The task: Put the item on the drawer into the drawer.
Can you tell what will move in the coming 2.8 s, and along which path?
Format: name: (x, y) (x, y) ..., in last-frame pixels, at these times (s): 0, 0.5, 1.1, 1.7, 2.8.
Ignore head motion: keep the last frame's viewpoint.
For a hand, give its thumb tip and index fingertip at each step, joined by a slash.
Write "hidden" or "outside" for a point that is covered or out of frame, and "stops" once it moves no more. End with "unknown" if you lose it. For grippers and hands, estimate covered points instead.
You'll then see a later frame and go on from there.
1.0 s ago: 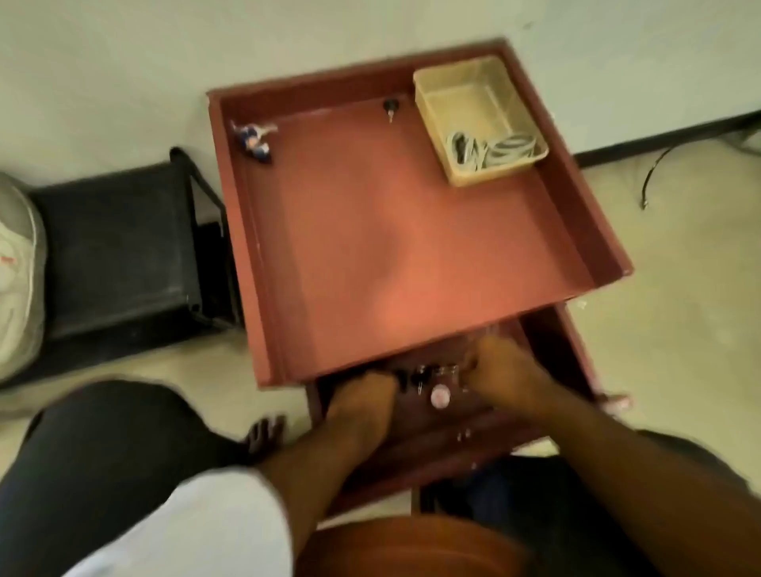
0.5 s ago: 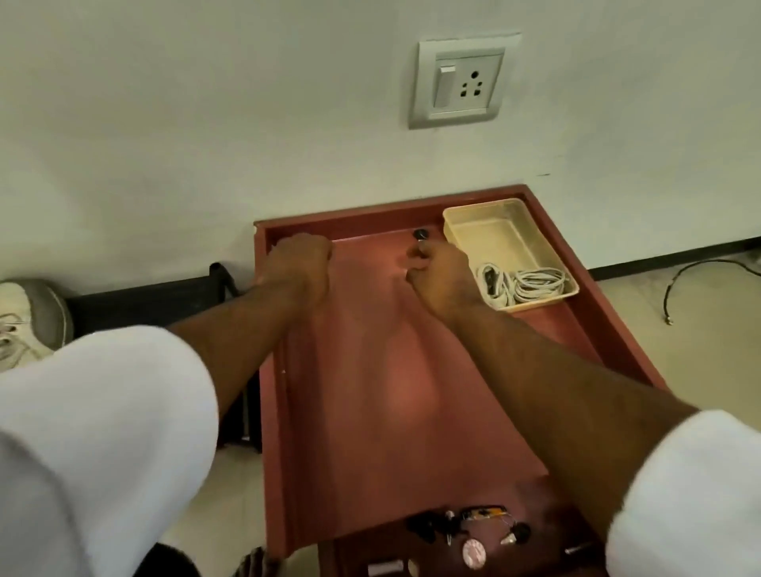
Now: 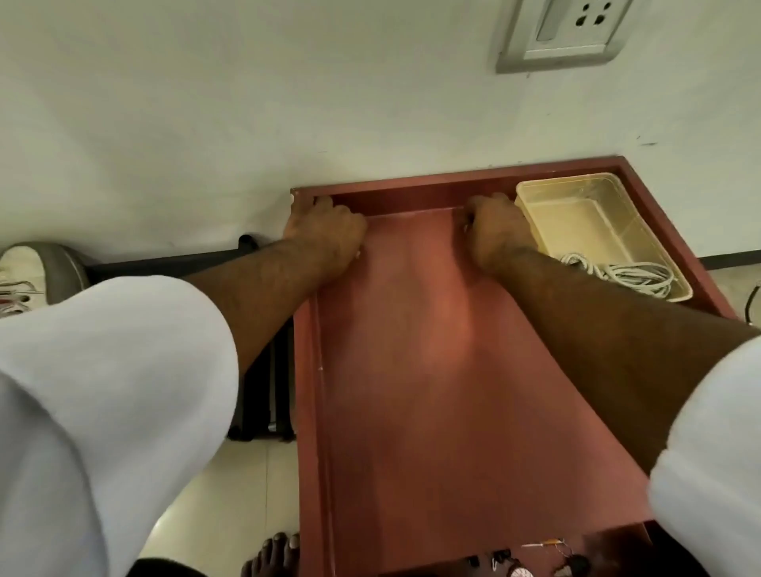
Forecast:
bunch of keys: (414, 414) (467, 526) hidden hidden hidden
black-headed key: (468, 219) (483, 466) (564, 530) (572, 542) hidden
left hand: (345, 242)/(343, 229) (462, 504)/(463, 480) (474, 526)/(479, 551) (458, 561)/(465, 550) (447, 550)/(446, 461)
right hand: (478, 217)/(468, 217) (470, 481)/(468, 471) (570, 529)/(551, 518) outside (518, 535)/(500, 476)

